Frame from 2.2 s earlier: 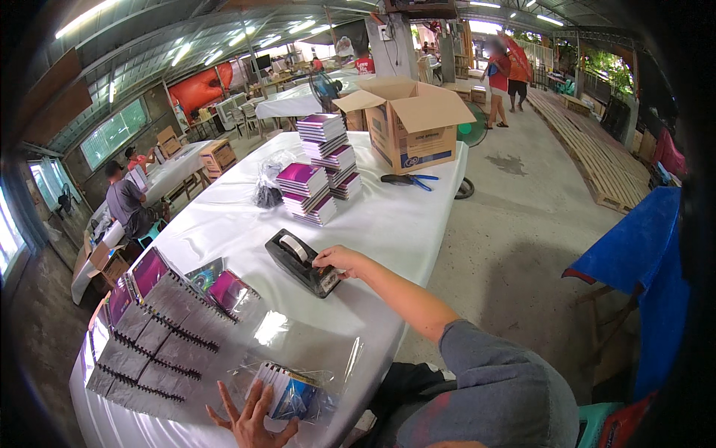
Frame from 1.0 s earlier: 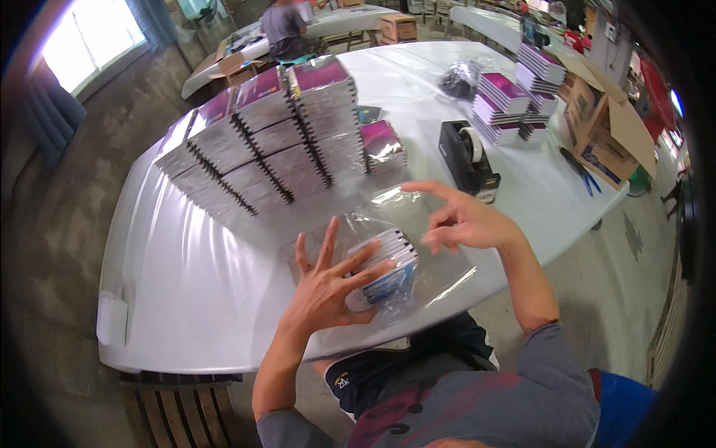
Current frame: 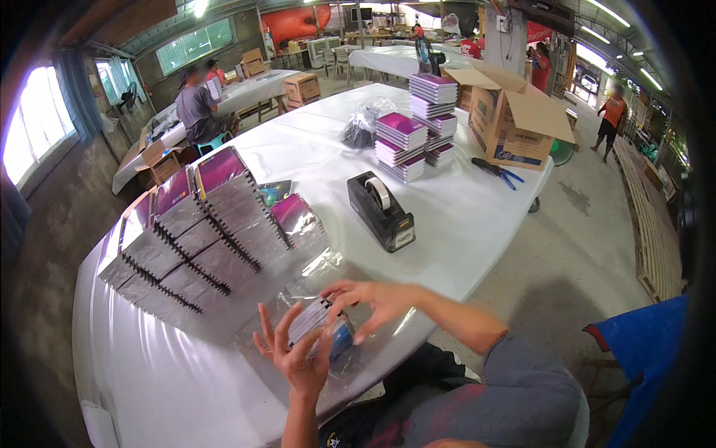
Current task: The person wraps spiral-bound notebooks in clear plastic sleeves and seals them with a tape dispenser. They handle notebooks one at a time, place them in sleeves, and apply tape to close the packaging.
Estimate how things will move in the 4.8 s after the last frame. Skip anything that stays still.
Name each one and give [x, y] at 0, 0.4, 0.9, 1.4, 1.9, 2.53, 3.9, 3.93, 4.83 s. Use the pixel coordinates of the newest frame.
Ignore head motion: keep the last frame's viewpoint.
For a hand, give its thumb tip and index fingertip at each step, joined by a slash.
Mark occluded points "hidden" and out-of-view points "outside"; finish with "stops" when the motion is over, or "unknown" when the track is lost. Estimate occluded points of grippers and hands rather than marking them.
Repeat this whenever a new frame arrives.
left hand: [323, 333]/[321, 332] [324, 347]/[299, 337] [293, 321]/[287, 319] [267, 294]/[269, 285] [301, 331]/[286, 313] [322, 353]/[318, 336] [326, 357]/[324, 337] [325, 357]/[324, 336] [328, 357]/[318, 331]
right hand: [355, 340]/[327, 319] [327, 336]/[322, 330] [308, 319]/[299, 293] [309, 323]/[299, 316] [313, 325]/[306, 320] [372, 270]/[362, 254] [393, 279]/[388, 283] [381, 292]/[376, 298] [331, 347]/[338, 364]

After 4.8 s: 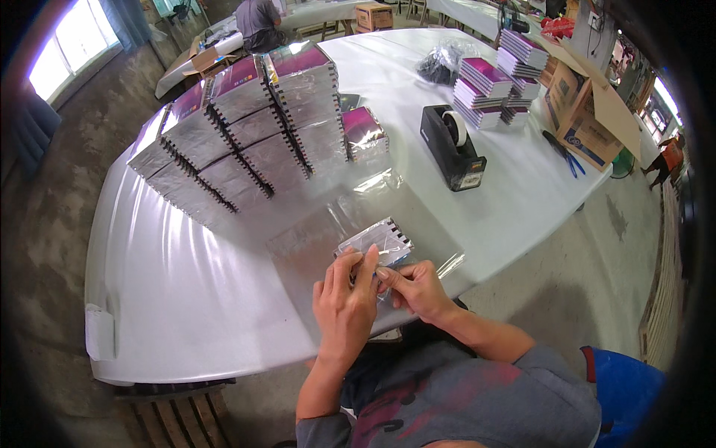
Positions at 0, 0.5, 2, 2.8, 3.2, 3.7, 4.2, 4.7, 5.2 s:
plastic-wrapped bundle of spiral notebooks: [377, 250] [385, 253] [372, 266] [378, 265] [375, 264] [374, 265] [377, 264] stops
left hand: [373, 281]/[373, 250] [392, 266]/[388, 212] [374, 315]/[341, 279] [369, 308]/[385, 264] [363, 311]/[381, 268] [358, 317]/[391, 270] stops
right hand: [380, 271]/[380, 292] [369, 291]/[378, 298] [413, 292]/[404, 245] [416, 274]/[396, 257] [355, 217]/[339, 217] [467, 147]/[470, 154] [478, 160]/[471, 164] [473, 165]/[469, 169] [475, 180]/[472, 176]

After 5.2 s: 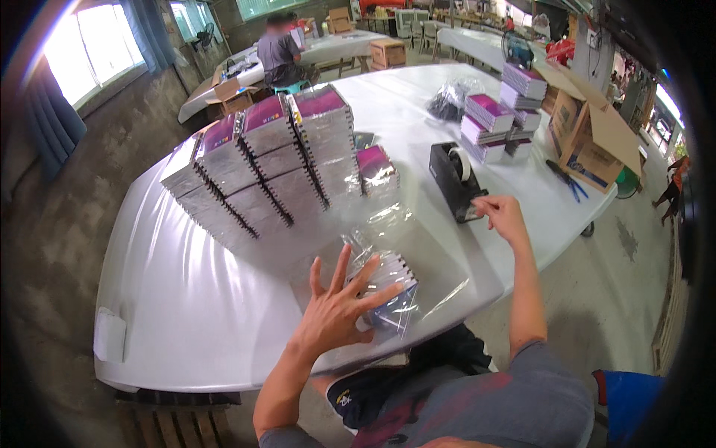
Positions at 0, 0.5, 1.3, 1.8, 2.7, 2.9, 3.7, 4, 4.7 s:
left hand: [365, 341]/[399, 291] [365, 339]/[396, 290] [376, 321]/[383, 291] [382, 276]/[379, 262] [377, 280]/[337, 239] [379, 280]/[350, 247] [361, 272]/[346, 256] [382, 302]/[356, 252] [377, 306]/[379, 283]
right hand: [477, 212]/[475, 208] [382, 277]/[351, 224] [393, 288]/[385, 285] [378, 295]/[386, 217] [369, 250]/[356, 250] [368, 241]/[351, 221] [373, 274]/[367, 262] [380, 279]/[374, 274] [466, 185]/[465, 195]

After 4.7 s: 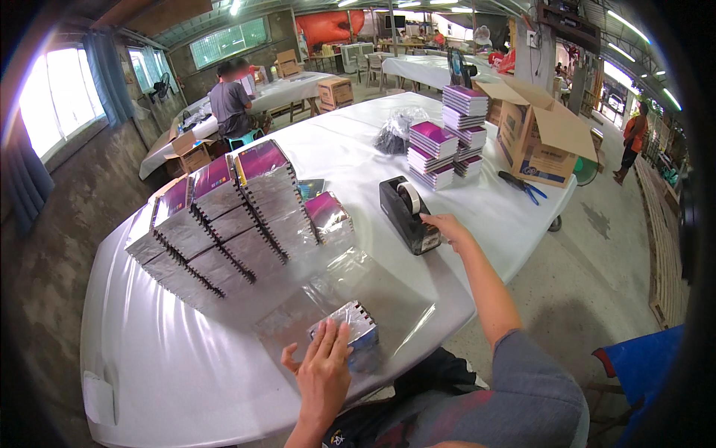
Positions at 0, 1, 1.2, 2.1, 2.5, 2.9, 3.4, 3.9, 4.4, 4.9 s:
plastic-wrapped bundle of spiral notebooks: [349, 333] [348, 328] [348, 329] [347, 329] [347, 328] [344, 327] [341, 326] [349, 328] [373, 322] [376, 189]
right hand: [420, 216]/[421, 225] [439, 237]/[437, 242] [440, 239]/[438, 244] [446, 242]/[446, 248] [459, 247]/[456, 245] [433, 269]/[428, 272] [353, 336]/[351, 348] [357, 345]/[363, 355] [415, 307]/[407, 319] [395, 182]/[384, 175]

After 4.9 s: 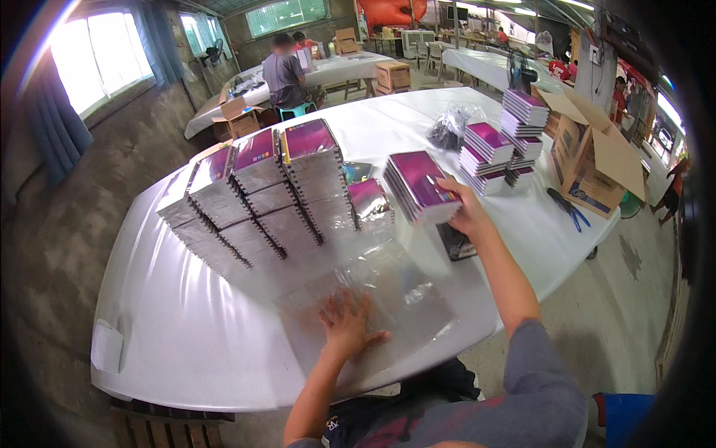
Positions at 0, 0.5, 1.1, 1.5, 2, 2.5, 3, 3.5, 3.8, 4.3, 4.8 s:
plastic-wrapped bundle of spiral notebooks: [421, 188] [367, 191] stops
stack of purple and blue spiral notebooks: [488, 142] [488, 142] [488, 142] [488, 142] [488, 142] [484, 134] [390, 234] [355, 322] [349, 314] [353, 315] [373, 301]
left hand: [387, 334]/[362, 291] [380, 344]/[364, 298] [365, 347]/[359, 299] [368, 351]/[353, 307] [365, 346]/[352, 303] [361, 344]/[354, 302] [360, 320]/[316, 267] [361, 336]/[327, 306] [365, 341]/[331, 309] [371, 339]/[339, 305] [334, 321]/[307, 303]
right hand: [441, 182]/[430, 173] [381, 188]/[375, 186] [461, 165]/[453, 128] [488, 165]/[477, 131] [486, 161]/[474, 135] [490, 154]/[485, 129] [406, 243]/[384, 210] [358, 339]/[307, 288] [352, 343]/[354, 290] [366, 348]/[355, 300] [380, 300]/[370, 296]

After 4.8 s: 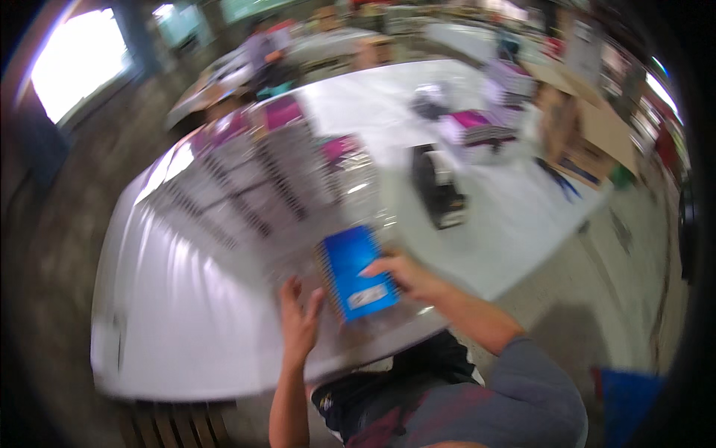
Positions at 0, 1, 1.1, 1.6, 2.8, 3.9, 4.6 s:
stack of purple and blue spiral notebooks: [358, 272] [353, 283] [353, 283] [350, 280] [332, 271] [337, 277] [333, 273]
clear plastic wrapping sheet: [347, 286] [347, 286] [347, 286] [330, 297] [340, 285] [318, 291] [338, 285]
left hand: [320, 294]/[293, 277] [340, 327]/[308, 309] [340, 327]/[308, 309] [301, 313]/[294, 297] [352, 304]/[318, 261] [321, 304]/[295, 265] [364, 297]/[326, 232]
right hand: [365, 270]/[356, 267] [361, 280]/[358, 280] [361, 280]/[358, 280] [358, 278]/[356, 278] [340, 279]/[350, 255] [346, 277]/[358, 245] [344, 279]/[351, 242]

